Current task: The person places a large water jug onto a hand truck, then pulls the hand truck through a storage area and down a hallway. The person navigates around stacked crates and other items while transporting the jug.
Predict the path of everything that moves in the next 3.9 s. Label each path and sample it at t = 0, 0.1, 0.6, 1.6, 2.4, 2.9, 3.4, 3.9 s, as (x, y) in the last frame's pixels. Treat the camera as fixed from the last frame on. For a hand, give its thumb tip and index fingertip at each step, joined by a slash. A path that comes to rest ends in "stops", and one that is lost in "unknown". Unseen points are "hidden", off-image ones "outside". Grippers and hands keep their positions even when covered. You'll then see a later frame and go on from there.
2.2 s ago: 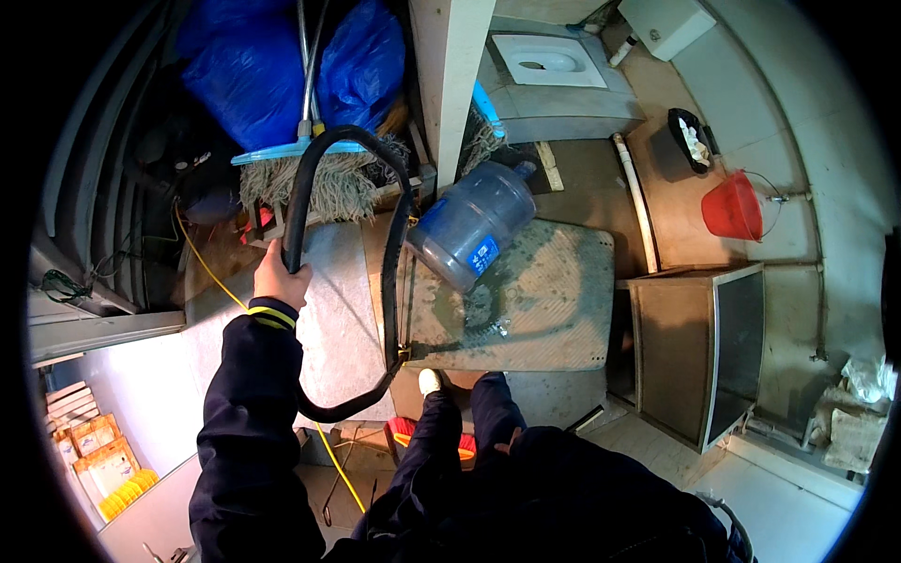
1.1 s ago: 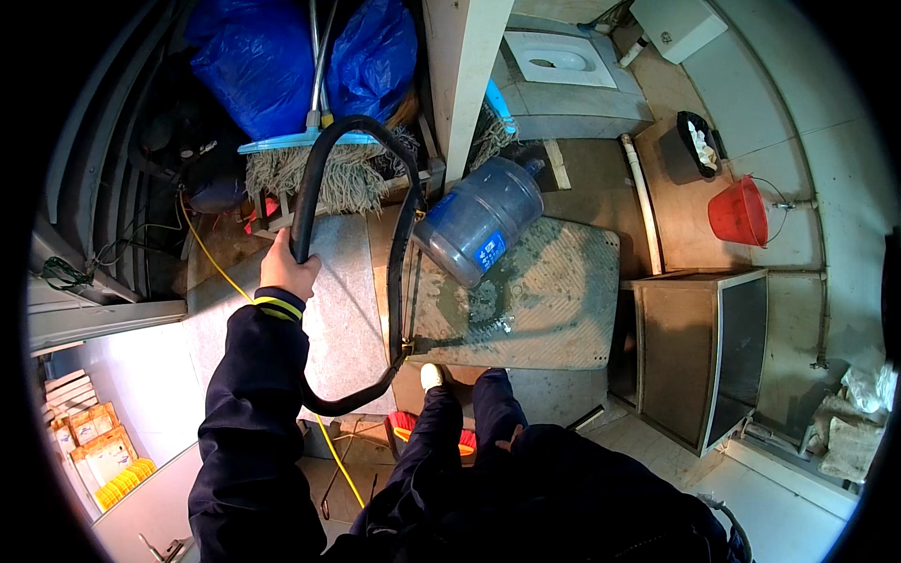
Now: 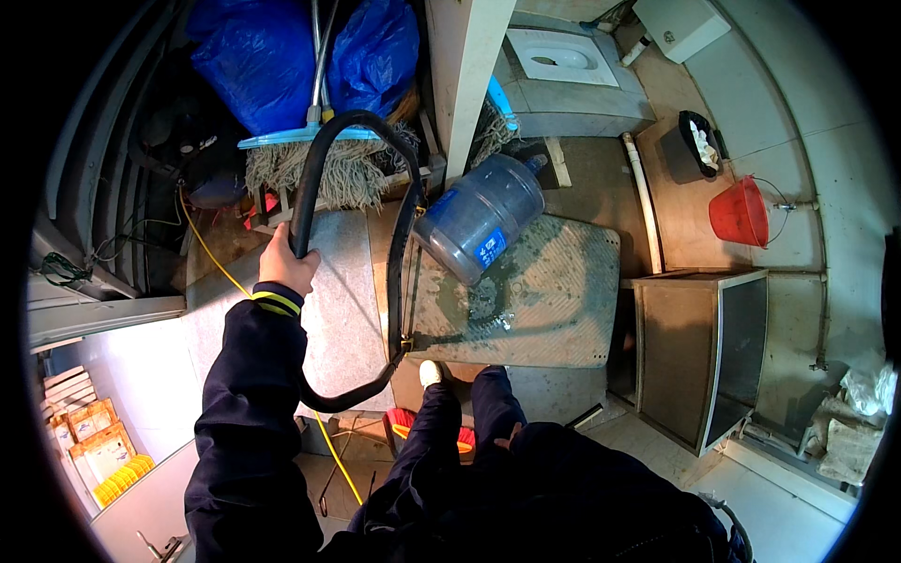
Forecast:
large blue water jug: (481, 218) (481, 218) (481, 218) (481, 218) (493, 201) (483, 224) (495, 227) (496, 214)
right hand: (492, 442)/(514, 426) (492, 443)/(514, 426) (493, 443)/(513, 428) (499, 392)/(504, 388) (513, 312)/(507, 320) (494, 277)/(475, 278) (512, 279)/(497, 274) (534, 260)/(523, 268)

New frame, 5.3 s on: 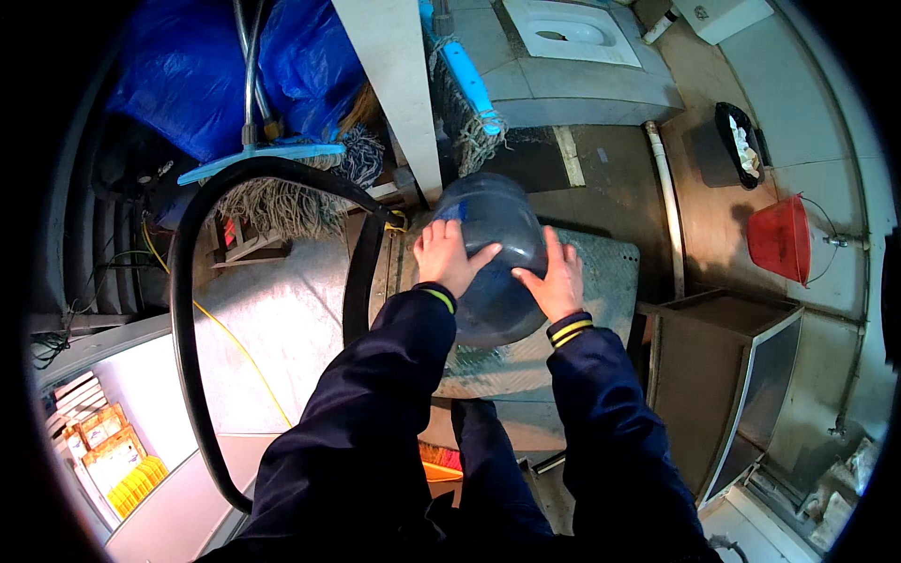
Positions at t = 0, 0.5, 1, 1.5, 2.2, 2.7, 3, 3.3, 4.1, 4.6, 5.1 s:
large blue water jug: (489, 256) (469, 266) stops
left hand: (494, 250)/(457, 223) (458, 290)/(426, 245) (229, 384)/(177, 343) (228, 369)/(192, 331) stops
right hand: (518, 280)/(544, 235) (495, 293)/(517, 248) (493, 296)/(519, 252) (499, 299)/(531, 259) stops

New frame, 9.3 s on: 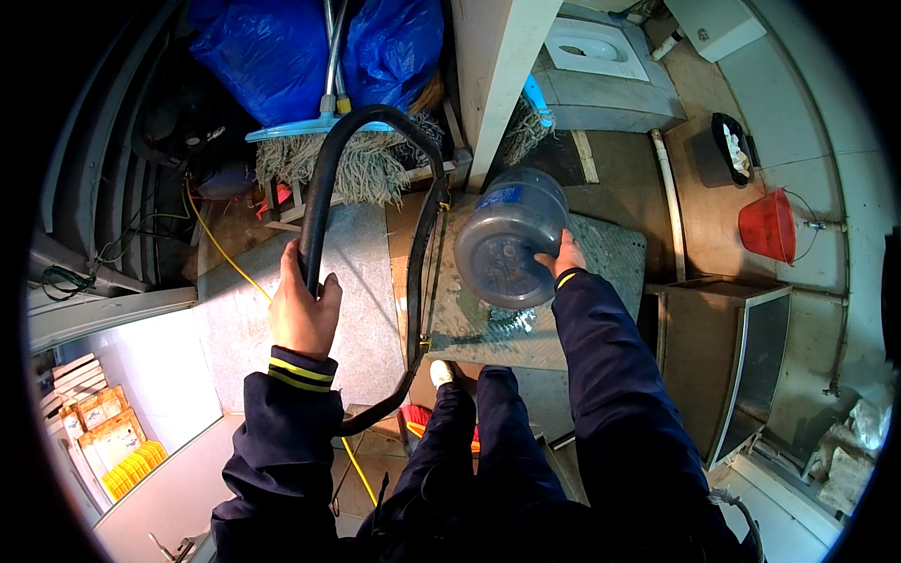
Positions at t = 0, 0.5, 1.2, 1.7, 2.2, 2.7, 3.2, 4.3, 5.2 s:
large blue water jug: (511, 238) (511, 237) (511, 238) (510, 237) (511, 237) (522, 235) (551, 225) (556, 214) (556, 213)
right hand: (539, 260)/(566, 229) (538, 259)/(565, 229) (538, 259)/(565, 228) (537, 259)/(564, 228) (538, 259)/(565, 228) (558, 245)/(573, 218) (588, 219)/(592, 194) (594, 195)/(595, 176) (592, 195)/(595, 181)

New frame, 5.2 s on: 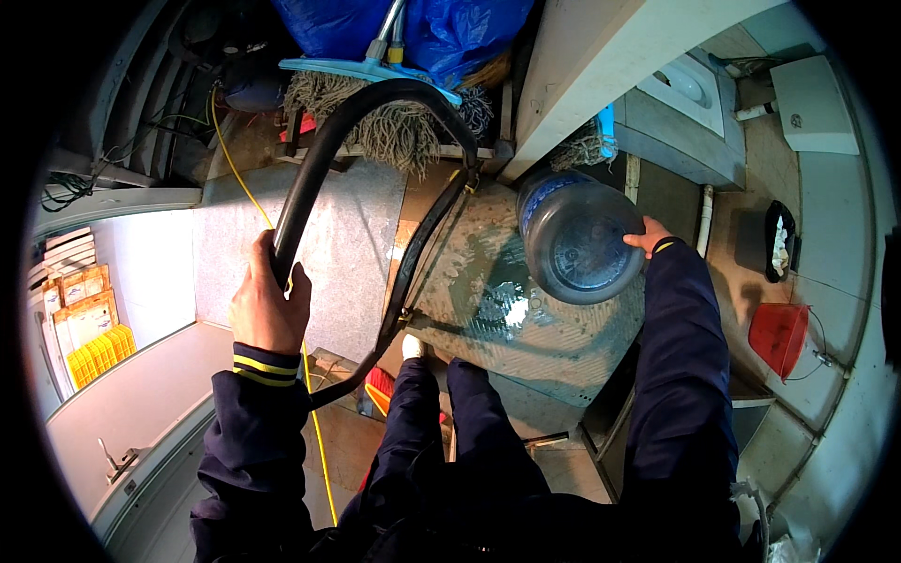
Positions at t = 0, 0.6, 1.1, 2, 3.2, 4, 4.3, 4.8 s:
large blue water jug: (580, 236) (576, 235) (547, 244) (523, 295) (572, 249) (512, 313) (512, 313) (501, 309)
left hand: (293, 268)/(268, 229) (296, 268)/(270, 230) (305, 264)/(281, 227) (309, 258)/(281, 217) (288, 256)/(265, 218) (276, 248)/(254, 211) (243, 255)/(213, 228) (215, 269)/(185, 248)
right hand: (624, 239)/(632, 224) (616, 237)/(625, 225) (583, 259)/(609, 236) (534, 335)/(557, 301) (541, 336)/(566, 303) (577, 332)/(587, 336) (595, 298)/(598, 306) (577, 272)/(574, 279)

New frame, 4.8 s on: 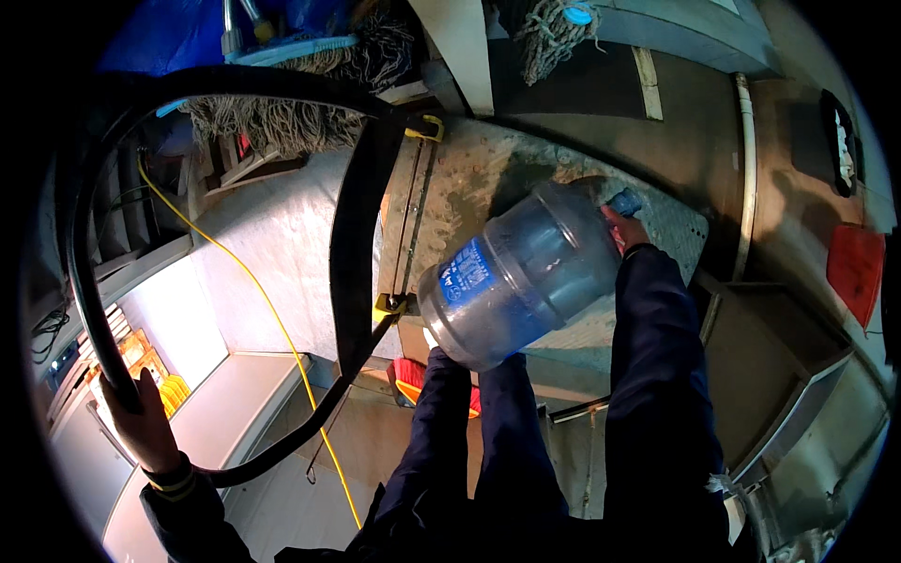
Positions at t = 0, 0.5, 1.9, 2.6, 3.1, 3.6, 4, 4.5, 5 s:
large blue water jug: (521, 273) (500, 291) hidden hidden hidden (767, 330) (607, 323) (498, 263) (364, 407)
left hand: (139, 366)/(112, 357) (155, 334)/(127, 321) (272, 376)/(233, 351) (319, 387)/(292, 363) (374, 378)/(348, 361) (330, 427)/(309, 413) (364, 445)/(350, 434) (384, 453)/(361, 444) (363, 442)/(376, 447)
right hand: (610, 209)/(609, 217) (592, 248)/(611, 241) unknown

